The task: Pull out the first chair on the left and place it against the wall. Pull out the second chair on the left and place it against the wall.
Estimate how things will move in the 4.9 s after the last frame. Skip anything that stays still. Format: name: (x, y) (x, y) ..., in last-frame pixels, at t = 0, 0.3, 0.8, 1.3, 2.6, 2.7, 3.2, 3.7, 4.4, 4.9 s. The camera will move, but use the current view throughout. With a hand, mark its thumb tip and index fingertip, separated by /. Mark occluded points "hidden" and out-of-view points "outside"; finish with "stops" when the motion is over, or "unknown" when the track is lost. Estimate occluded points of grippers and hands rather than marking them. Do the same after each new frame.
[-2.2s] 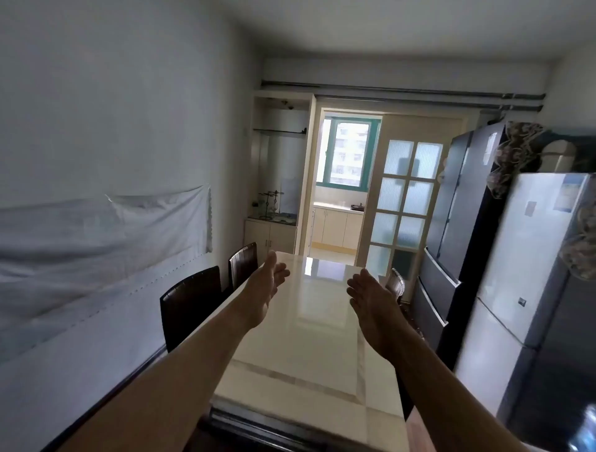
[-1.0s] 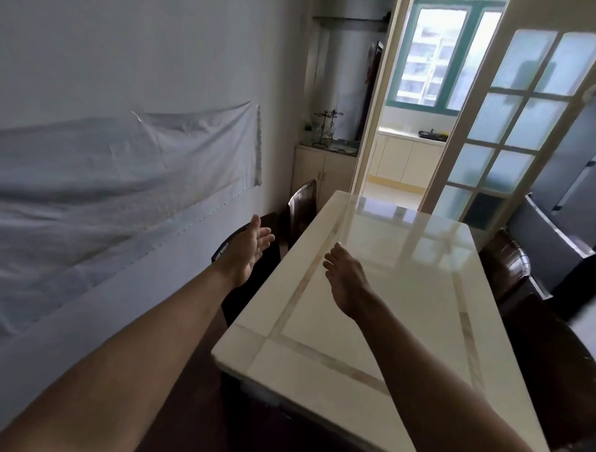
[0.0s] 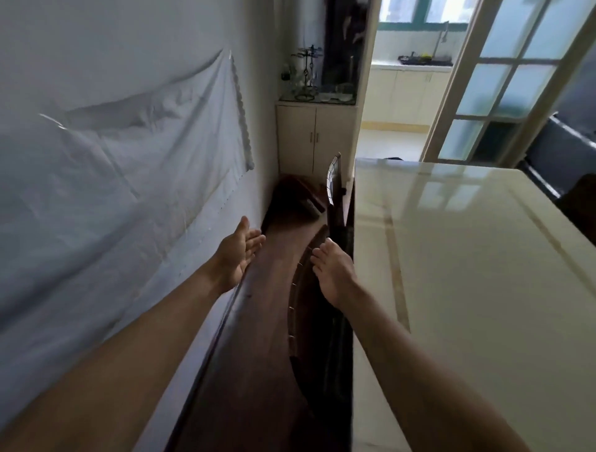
wooden chair with blue cushion: (336, 198) (336, 198) (336, 198) (336, 198) (298, 207) (293, 208) (275, 212) (269, 219) (266, 216) (262, 222)
left hand: (245, 218)/(260, 230) (224, 193)/(242, 206) (288, 160)/(293, 175) (331, 163)/(327, 173) (276, 166)/(278, 162) (267, 165)/(270, 161) (242, 160)/(245, 157) (233, 163)/(235, 160) (240, 148)/(238, 145) (289, 196)/(285, 196)
right hand: (324, 240)/(317, 243) (292, 222)/(290, 231) (329, 196)/(320, 206) (338, 205)/(326, 206) (269, 191)/(265, 181) (259, 192)/(255, 185) (233, 189)/(229, 188) (221, 189)/(217, 190) (236, 182)/(232, 195) (302, 196)/(295, 210)

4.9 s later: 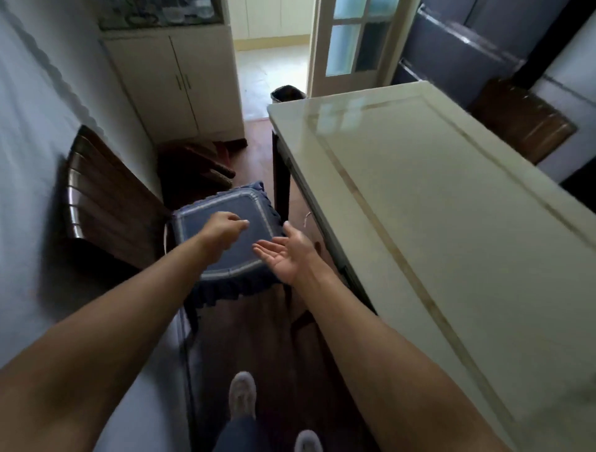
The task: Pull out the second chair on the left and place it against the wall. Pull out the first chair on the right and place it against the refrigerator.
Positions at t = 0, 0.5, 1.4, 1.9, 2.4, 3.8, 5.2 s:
wooden chair with blue cushion: (342, 320) (342, 320) (321, 334) (280, 399) (225, 440) (464, 288) (464, 288)
left hand: (250, 224)/(249, 230) (349, 334)/(341, 340) (340, 388)/(333, 368) outside outside outside outside
right hand: (280, 222)/(268, 240) (427, 372)/(401, 373) outside outside outside outside outside

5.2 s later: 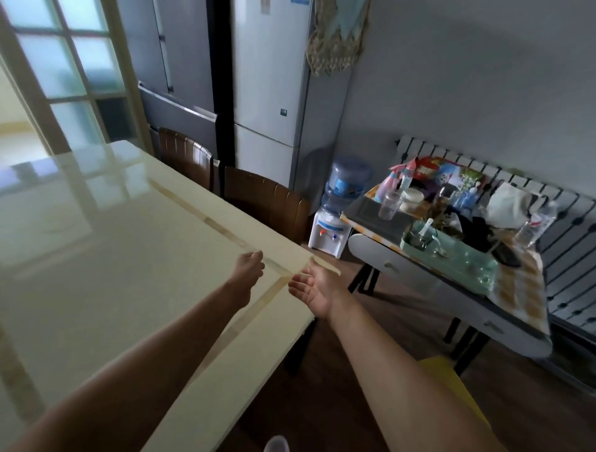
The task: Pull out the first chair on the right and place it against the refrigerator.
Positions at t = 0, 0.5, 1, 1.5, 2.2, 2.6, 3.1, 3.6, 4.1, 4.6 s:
left hand: (260, 252)/(268, 259) (301, 193)/(306, 194) (305, 180)/(312, 180) (266, 165)/(273, 166) (239, 159)/(237, 169) (223, 156)/(220, 166) (202, 151)/(202, 162) (209, 144)/(208, 156) (205, 159)/(210, 153) (214, 157)/(216, 151)
right hand: (306, 258)/(296, 272) (337, 194)/(328, 206) (332, 165)/(324, 177) (282, 144)/(277, 156) (241, 143)/(238, 155) (215, 136)/(213, 151) (195, 132)/(195, 147) (197, 113)/(197, 124) (182, 135)/(186, 140) (191, 141)/(189, 136)

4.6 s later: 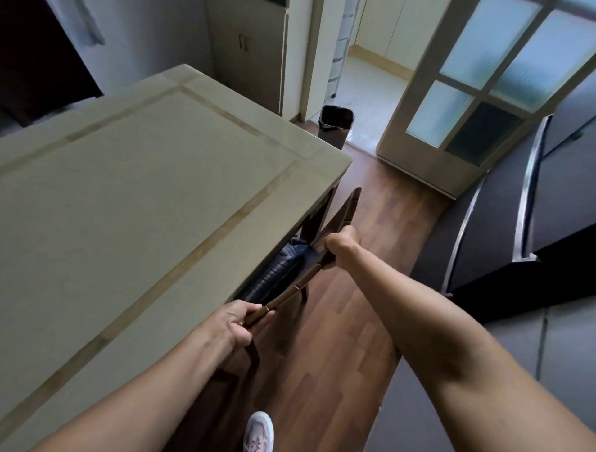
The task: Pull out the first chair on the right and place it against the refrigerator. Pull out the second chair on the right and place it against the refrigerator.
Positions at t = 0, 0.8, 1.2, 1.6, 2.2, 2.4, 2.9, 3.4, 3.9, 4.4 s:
wooden chair with blue cushion: (300, 263) (364, 344) (375, 350) (378, 352) (384, 354) (386, 350) (375, 373) stops
wooden chair with blue cushion: (149, 451) (149, 451) (149, 451) (149, 451) (149, 451) (149, 451) (149, 451) (149, 451) (149, 451) outside
left hand: (262, 311)/(265, 315) (453, 442)/(461, 450) outside outside outside (466, 425)/(445, 429) (234, 345)/(241, 356) outside outside outside
right hand: (327, 245)/(332, 239) (493, 343)/(502, 338) (518, 356)/(531, 350) (527, 354)/(540, 350) (545, 360)/(562, 356) (538, 329)/(562, 323) (286, 307)/(299, 320) (123, 404)/(131, 434) outside outside

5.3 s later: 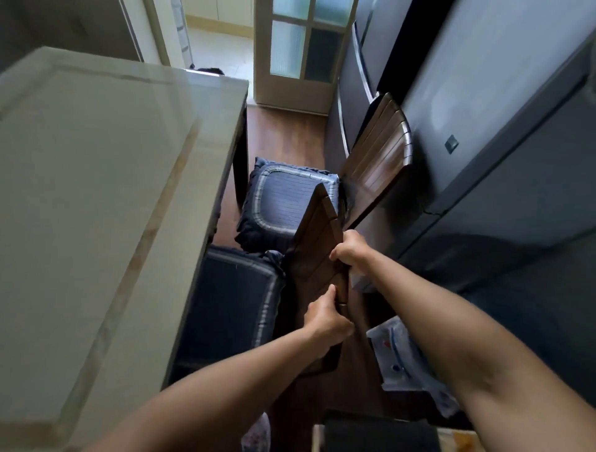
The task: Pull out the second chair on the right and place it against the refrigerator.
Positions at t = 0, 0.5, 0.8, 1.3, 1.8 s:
wooden chair with blue cushion: (277, 300) (325, 302) (341, 294) (350, 291) (351, 288)
left hand: (351, 329)/(333, 282) (442, 331)/(411, 286) (458, 319)/(427, 281) (473, 310)/(437, 274) (457, 295)/(429, 267)
right hand: (328, 256)/(333, 246) (411, 262)/(411, 254) (425, 256)/(424, 248) (430, 251)/(433, 242) (433, 241)/(439, 228)

